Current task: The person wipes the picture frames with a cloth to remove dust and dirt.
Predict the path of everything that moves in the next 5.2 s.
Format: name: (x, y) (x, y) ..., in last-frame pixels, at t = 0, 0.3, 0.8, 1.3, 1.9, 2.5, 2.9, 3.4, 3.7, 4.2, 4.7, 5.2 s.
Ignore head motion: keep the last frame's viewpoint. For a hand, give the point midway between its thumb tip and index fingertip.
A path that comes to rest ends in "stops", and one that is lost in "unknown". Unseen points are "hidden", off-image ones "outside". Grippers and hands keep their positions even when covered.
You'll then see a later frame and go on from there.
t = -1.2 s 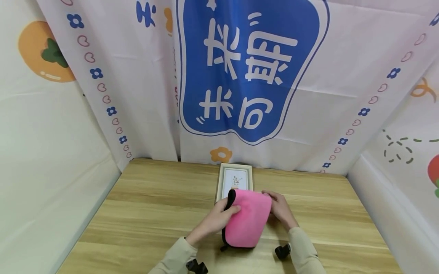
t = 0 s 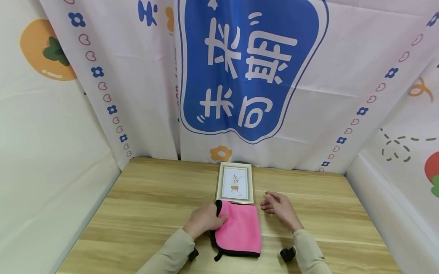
pink cloth with black trim: (238, 228) (237, 228) (235, 228) (236, 229) (248, 219) (274, 173) (267, 160) (250, 166) (251, 172) (253, 185) (255, 202) (272, 182)
left hand: (216, 219) (211, 212) (212, 181) (214, 182) (214, 181) (213, 182) (213, 182) (213, 183) (213, 182) (212, 182) (215, 179) (214, 178)
right hand: (261, 193) (260, 194) (242, 213) (237, 219) (248, 206) (271, 169) (264, 166) (245, 173) (245, 179) (248, 193) (254, 211) (269, 181)

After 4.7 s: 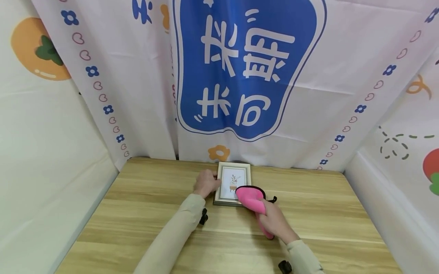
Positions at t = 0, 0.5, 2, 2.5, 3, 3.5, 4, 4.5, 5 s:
pink cloth with black trim: (254, 202) (271, 181) (250, 173) (251, 183) (252, 194) (254, 203) (270, 183) (257, 169) (255, 170)
right hand: (253, 210) (268, 180) (244, 181) (248, 193) (251, 207) (252, 213) (263, 176) (249, 168) (245, 175)

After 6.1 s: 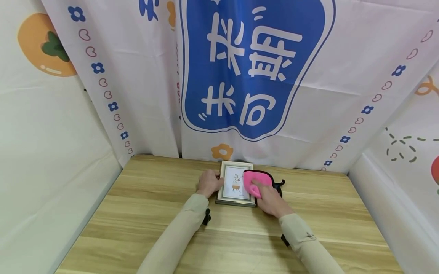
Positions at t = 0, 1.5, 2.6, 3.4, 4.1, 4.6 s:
pink cloth with black trim: (259, 182) (261, 199) (261, 169) (247, 167) (243, 167) (238, 166)
right hand: (250, 188) (263, 213) (254, 169) (235, 174) (230, 175) (225, 173)

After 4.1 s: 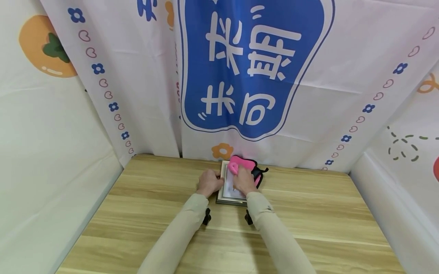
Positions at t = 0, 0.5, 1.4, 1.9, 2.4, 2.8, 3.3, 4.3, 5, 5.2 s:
pink cloth with black trim: (244, 167) (238, 166) (229, 166) (238, 161) (257, 155) (259, 158) (249, 173) (245, 174) (238, 175) (236, 175)
right hand: (230, 175) (225, 173) (220, 167) (234, 158) (249, 158) (256, 165) (242, 185) (230, 186) (228, 187) (224, 185)

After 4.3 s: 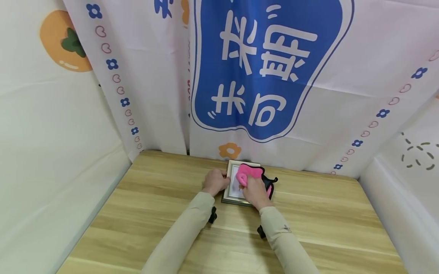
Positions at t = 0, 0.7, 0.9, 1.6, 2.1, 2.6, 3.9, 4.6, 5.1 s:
pink cloth with black trim: (252, 174) (245, 175) (243, 175) (238, 180) (256, 175) (268, 175) (249, 183) (240, 184) (236, 187)
right hand: (237, 186) (234, 187) (231, 185) (233, 178) (252, 169) (263, 181) (242, 196) (233, 193) (231, 189)

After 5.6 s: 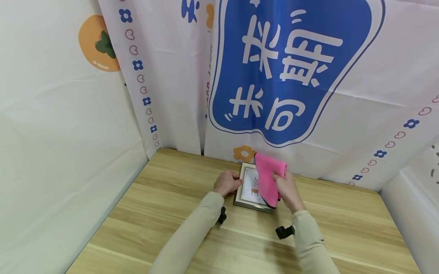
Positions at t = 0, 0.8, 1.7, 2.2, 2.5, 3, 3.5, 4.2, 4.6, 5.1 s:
pink cloth with black trim: (269, 176) (280, 170) (269, 173) (266, 171) (264, 172) (261, 171) (255, 171) (250, 171) (253, 174) (275, 170)
right hand: (266, 172) (275, 176) (259, 181) (254, 180) (253, 180) (251, 181) (246, 179) (242, 179) (248, 178) (270, 174)

